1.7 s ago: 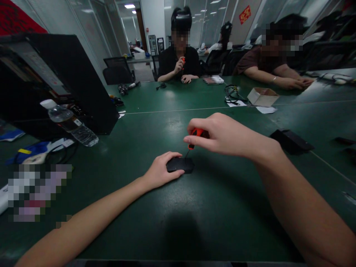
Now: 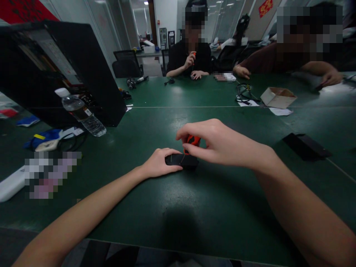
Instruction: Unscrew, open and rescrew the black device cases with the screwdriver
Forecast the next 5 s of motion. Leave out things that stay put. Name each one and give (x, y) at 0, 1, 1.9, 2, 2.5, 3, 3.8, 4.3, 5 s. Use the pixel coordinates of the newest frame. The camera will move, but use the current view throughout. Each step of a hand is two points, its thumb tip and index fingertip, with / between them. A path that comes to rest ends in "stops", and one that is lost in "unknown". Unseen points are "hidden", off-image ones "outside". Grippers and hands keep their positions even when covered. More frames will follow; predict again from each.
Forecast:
orange and black screwdriver: (189, 145) (189, 145) (190, 146) (189, 147) (187, 145) (187, 145) (181, 143) (178, 143) (206, 163)
left hand: (182, 169)/(182, 156) (182, 168)/(183, 155) (182, 168)/(182, 156) (182, 168)/(182, 156) (182, 168)/(182, 156) (182, 168)/(184, 154) (181, 159)/(183, 161) (181, 159)/(183, 162) (189, 172)/(190, 156)
right hand: (185, 146)/(179, 145) (186, 148)/(180, 148) (188, 150)/(183, 150) (189, 150)/(178, 147) (192, 148)/(176, 145) (191, 149)/(172, 141) (190, 149)/(174, 145) (175, 140)/(179, 132) (209, 162)/(211, 167)

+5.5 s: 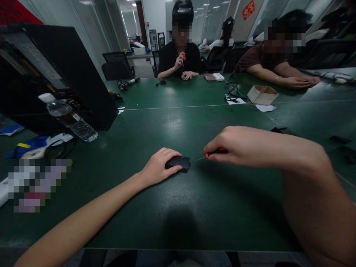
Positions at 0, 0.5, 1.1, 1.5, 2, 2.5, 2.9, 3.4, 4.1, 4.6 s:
orange and black screwdriver: (213, 153) (204, 156) (201, 160) (200, 159) (188, 155) (185, 155) (183, 155) stops
left hand: (181, 168)/(181, 157) (181, 168)/(181, 157) (180, 168)/(180, 157) (178, 167)/(178, 154) (176, 168)/(175, 156) stops
right hand: (210, 157)/(209, 161) (200, 159)/(211, 161) (195, 163)/(204, 164) (193, 164)/(193, 160) (196, 159)/(192, 155) (192, 159)/(185, 154) (194, 160)/(185, 155) (193, 158)/(186, 155) (191, 158)/(183, 155) (190, 160)/(181, 157)

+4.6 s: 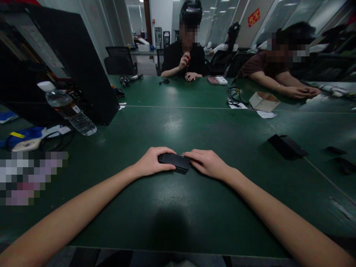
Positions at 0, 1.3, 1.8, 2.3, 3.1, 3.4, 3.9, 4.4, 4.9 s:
orange and black screwdriver: (182, 156) (183, 179) (183, 179) (183, 179) (183, 179) (183, 179) (181, 177) stops
black device case with green circuit board: (175, 165) (170, 164) (161, 198) (283, 181) (312, 175) (316, 179) stops
flat black case lid: (175, 160) (163, 139) (167, 145) (182, 164) (181, 164) (182, 167) (188, 171) (315, 173) (312, 171)
left hand: (176, 168)/(177, 156) (160, 139)/(164, 137) (167, 145)/(168, 143) (182, 164)/(184, 161) (182, 167)/(184, 162) (182, 169)/(182, 163) (178, 170)/(185, 165) (178, 167)/(183, 169) (177, 166)/(183, 168)
right hand: (191, 161)/(182, 157) (188, 165)/(182, 156) (175, 216)/(160, 202) (288, 204)/(283, 180) (312, 183)/(311, 169) (228, 175)/(223, 160) (198, 176)/(186, 165) (324, 177)/(319, 170) (316, 172)/(318, 167)

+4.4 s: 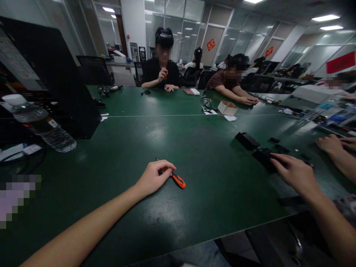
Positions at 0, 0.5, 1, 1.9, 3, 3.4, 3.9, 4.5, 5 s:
orange and black screwdriver: (176, 178) (176, 178) (176, 178) (176, 179) (173, 161) (174, 146) (183, 141) (179, 146) (179, 150)
black device case: (247, 141) (247, 141) (247, 141) (248, 141) (171, 170) stops
left hand: (172, 170)/(176, 172) (171, 170)/(176, 171) (172, 170)/(176, 171) (172, 170)/(176, 171) (165, 164)/(168, 159) (168, 167)/(168, 156) (171, 175)/(169, 161) stops
right hand: (273, 160)/(270, 156) (268, 157)/(269, 153) (294, 130)/(291, 132) (263, 140)/(268, 148) (177, 176)/(171, 161) (174, 146)/(173, 147) (180, 140)/(183, 141) (176, 145)/(179, 145) (178, 153)/(177, 158)

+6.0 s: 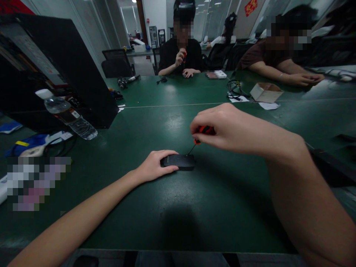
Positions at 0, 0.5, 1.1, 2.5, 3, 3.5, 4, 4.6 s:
orange and black screwdriver: (200, 136) (196, 138) (195, 139) (190, 138) (193, 140) (193, 138) (220, 148) (229, 148)
left hand: (178, 169)/(179, 155) (178, 168)/(179, 155) (178, 168)/(179, 155) (178, 168)/(179, 155) (180, 171)/(180, 157) (180, 171)/(181, 157) (188, 169)/(188, 156) (184, 168)/(186, 154)
right hand: (199, 136)/(197, 141) (194, 137)/(184, 139) (193, 139)/(185, 137) (196, 145)/(180, 143) (193, 145)/(182, 142) (187, 144)/(179, 136) (223, 142)/(221, 139) (237, 136)/(232, 136)

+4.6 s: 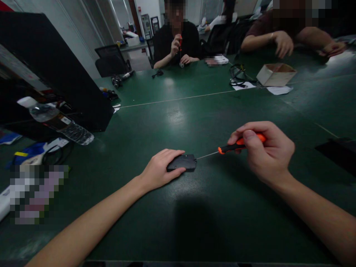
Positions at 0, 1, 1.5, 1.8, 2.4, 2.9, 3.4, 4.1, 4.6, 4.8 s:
orange and black screwdriver: (234, 147) (236, 147) (233, 148) (240, 146) (230, 149) (231, 153) (215, 148) (195, 146) hidden hidden
right hand: (242, 133)/(236, 133) (246, 133)/(239, 131) (243, 136)/(237, 133) (249, 132)/(242, 130) (239, 134)/(232, 133) (238, 143)/(231, 139) (209, 141)/(203, 142) (184, 145)/(182, 146) (191, 140)/(199, 159) (187, 138)/(203, 164)

